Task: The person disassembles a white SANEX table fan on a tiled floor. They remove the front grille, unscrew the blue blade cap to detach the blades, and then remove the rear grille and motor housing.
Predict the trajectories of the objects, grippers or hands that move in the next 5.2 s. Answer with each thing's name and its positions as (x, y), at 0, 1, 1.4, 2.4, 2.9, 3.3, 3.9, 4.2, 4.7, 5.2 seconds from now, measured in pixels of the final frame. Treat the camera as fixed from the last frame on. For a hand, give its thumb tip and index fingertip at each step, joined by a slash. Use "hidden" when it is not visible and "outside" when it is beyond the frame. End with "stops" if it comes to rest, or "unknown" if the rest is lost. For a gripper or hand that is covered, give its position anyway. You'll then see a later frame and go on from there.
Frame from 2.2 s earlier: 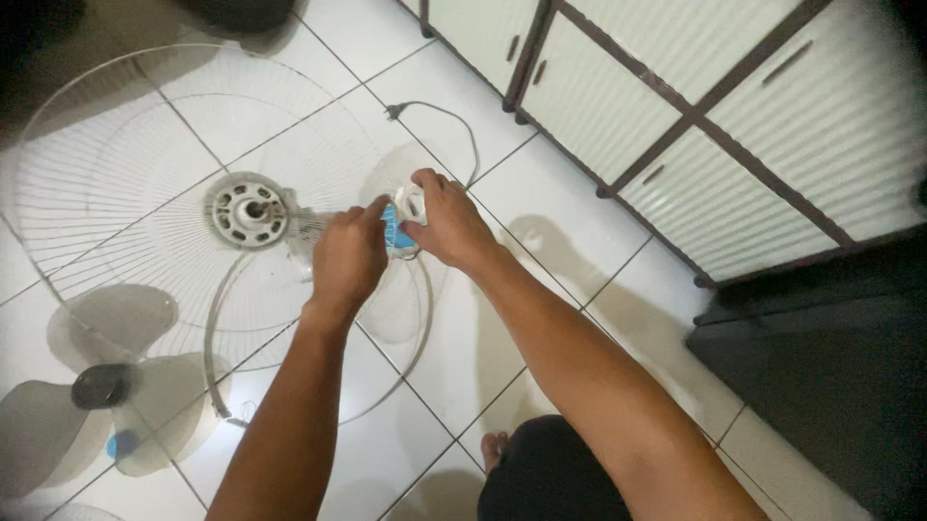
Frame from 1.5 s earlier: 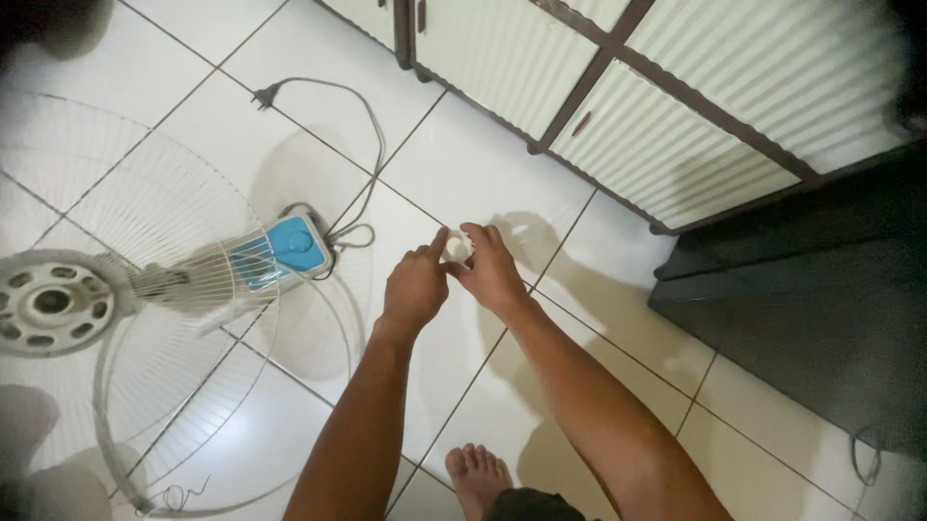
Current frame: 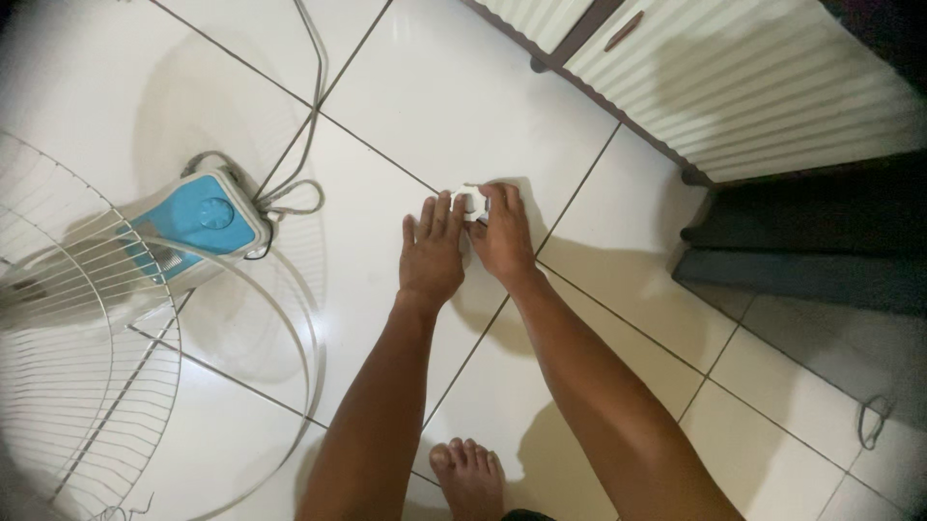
white plastic lock nut: (472, 204) (486, 235) stops
white wire rear fan grille: (65, 333) (65, 333) (65, 333) (65, 333) (65, 333) (65, 333) (65, 333) outside outside outside
left hand: (451, 248)/(458, 198) (326, 266)/(310, 197) (151, 345)/(92, 271) outside outside outside outside outside outside outside
right hand: (472, 225)/(483, 188) (334, 248)/(323, 198) (193, 320)/(147, 238) (1, 429)/outside (40, 365)/outside (129, 305)/(132, 202) (203, 271)/(231, 181) (192, 276)/(230, 183) (188, 277)/(223, 182) (175, 259)/(219, 158)

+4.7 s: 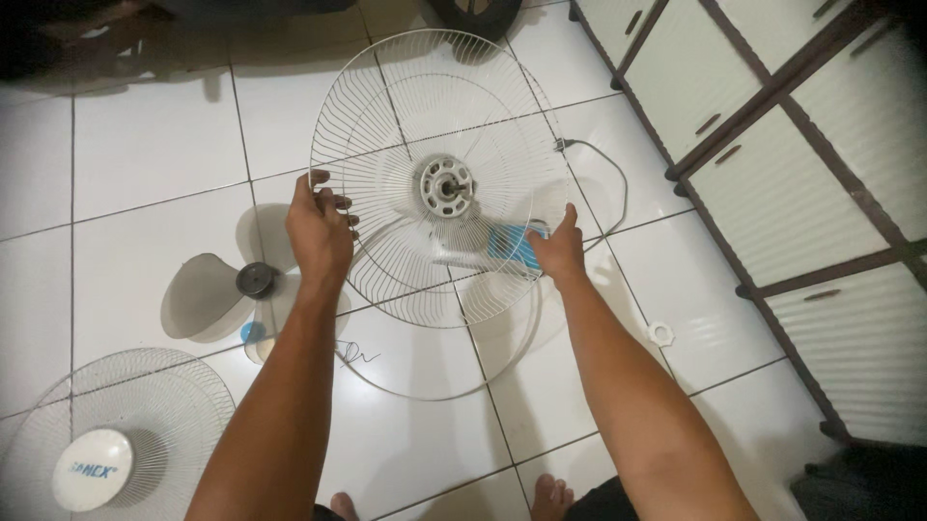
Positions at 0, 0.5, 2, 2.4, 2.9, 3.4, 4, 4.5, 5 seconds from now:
white wire rear fan grille: (443, 185) (459, 172) (550, 169) (597, 176) (628, 212) (666, 268) (689, 310) (679, 312) (675, 308)
left hand: (326, 190)/(332, 178) (326, 179)/(333, 166) (420, 150)/(424, 139) (468, 160)/(474, 153) (522, 182)/(503, 175) (545, 226)/(525, 215) (584, 305)/(577, 274) (585, 327)/(579, 298) (584, 329)/(578, 298)
right hand: (527, 234)/(574, 205) (552, 219)/(602, 191) (528, 342)/(540, 240) (572, 314)/(540, 272) (602, 341)/(564, 302) (625, 387)/(592, 343) (632, 411)/(613, 366) (633, 406)/(613, 362) (630, 398)/(612, 357)

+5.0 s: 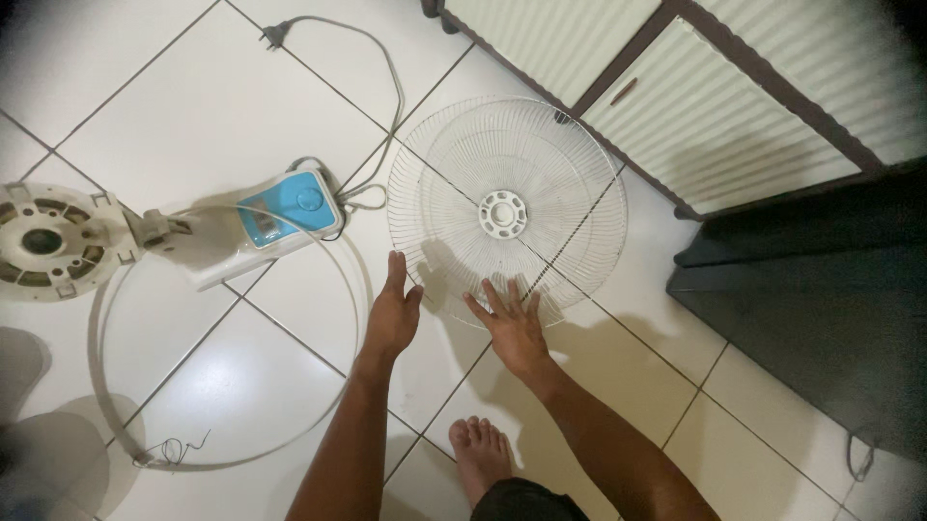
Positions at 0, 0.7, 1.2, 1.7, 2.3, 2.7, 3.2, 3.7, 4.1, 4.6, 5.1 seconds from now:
white wire rear fan grille: (503, 214) (492, 212) (478, 253) stops
white fan motor body with blue-panel base: (156, 234) (156, 234) (156, 234) (156, 234) (156, 234) (156, 234) (156, 234) (156, 234) (141, 223) (183, 268) (204, 296)
left hand: (417, 287)/(396, 251) (416, 290)/(390, 256) (414, 296)/(382, 255) (362, 301)/(323, 250) (186, 327)/(128, 268) (26, 364)/(1, 318) outside outside (17, 371)/outside (113, 410)/outside (133, 425)/outside
right hand: (503, 325)/(467, 293) (497, 321)/(471, 290) (464, 345)/(473, 291) (397, 329)/(394, 267) (230, 333)/(177, 253) (127, 343)/(18, 243) (79, 332)/outside (40, 359)/outside (60, 347)/outside (99, 400)/outside (114, 449)/outside

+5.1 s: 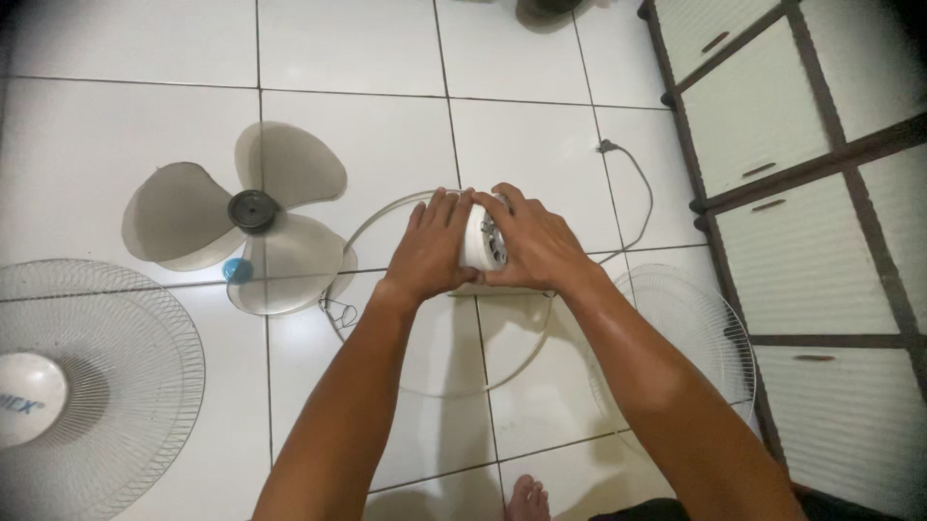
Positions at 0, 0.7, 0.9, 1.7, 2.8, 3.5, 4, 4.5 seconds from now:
white fan motor body with blue-panel base: (482, 239) (471, 243) (471, 237) (459, 232) (457, 233) (471, 254) (480, 267) (482, 273)
left hand: (473, 279)/(468, 192) (472, 277)/(467, 200) (464, 266)/(456, 193) (470, 255)/(461, 180) (474, 256)/(460, 182) (485, 291)/(480, 207) (478, 290)/(487, 232) (491, 295)/(502, 242)
right hand: (485, 285)/(477, 195) (476, 276)/(484, 179) (496, 263)/(513, 171) (469, 263)/(488, 180) (470, 267)/(486, 189) (471, 289)/(482, 189) (491, 306)/(509, 208) (502, 302)/(506, 216)

